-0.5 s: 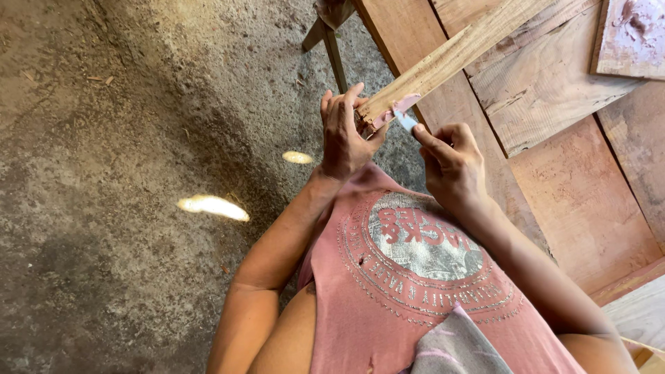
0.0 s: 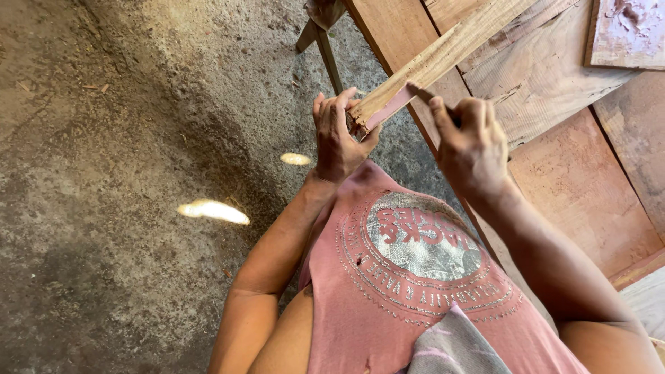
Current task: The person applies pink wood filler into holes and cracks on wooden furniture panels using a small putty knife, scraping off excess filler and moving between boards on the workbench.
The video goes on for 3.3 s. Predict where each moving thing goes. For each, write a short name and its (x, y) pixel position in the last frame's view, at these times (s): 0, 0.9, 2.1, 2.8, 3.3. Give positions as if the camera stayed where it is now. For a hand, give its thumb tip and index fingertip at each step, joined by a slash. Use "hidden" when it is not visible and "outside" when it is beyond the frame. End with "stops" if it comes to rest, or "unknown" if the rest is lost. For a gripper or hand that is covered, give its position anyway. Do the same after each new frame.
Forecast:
small putty knife: (424, 96) (463, 68) (610, 24) (496, 20) (468, 64)
long narrow wooden plank: (439, 59) (454, 49) (451, 36) (481, 23) (490, 18)
left hand: (379, 122)/(353, 89) (378, 126)/(350, 90) (351, 132)/(334, 66) (364, 120)/(348, 60) (374, 119)/(360, 59)
right hand: (447, 118)/(435, 100) (478, 89)/(470, 81) (617, 33)/(613, 20) (504, 58)/(509, 36) (495, 88)/(482, 67)

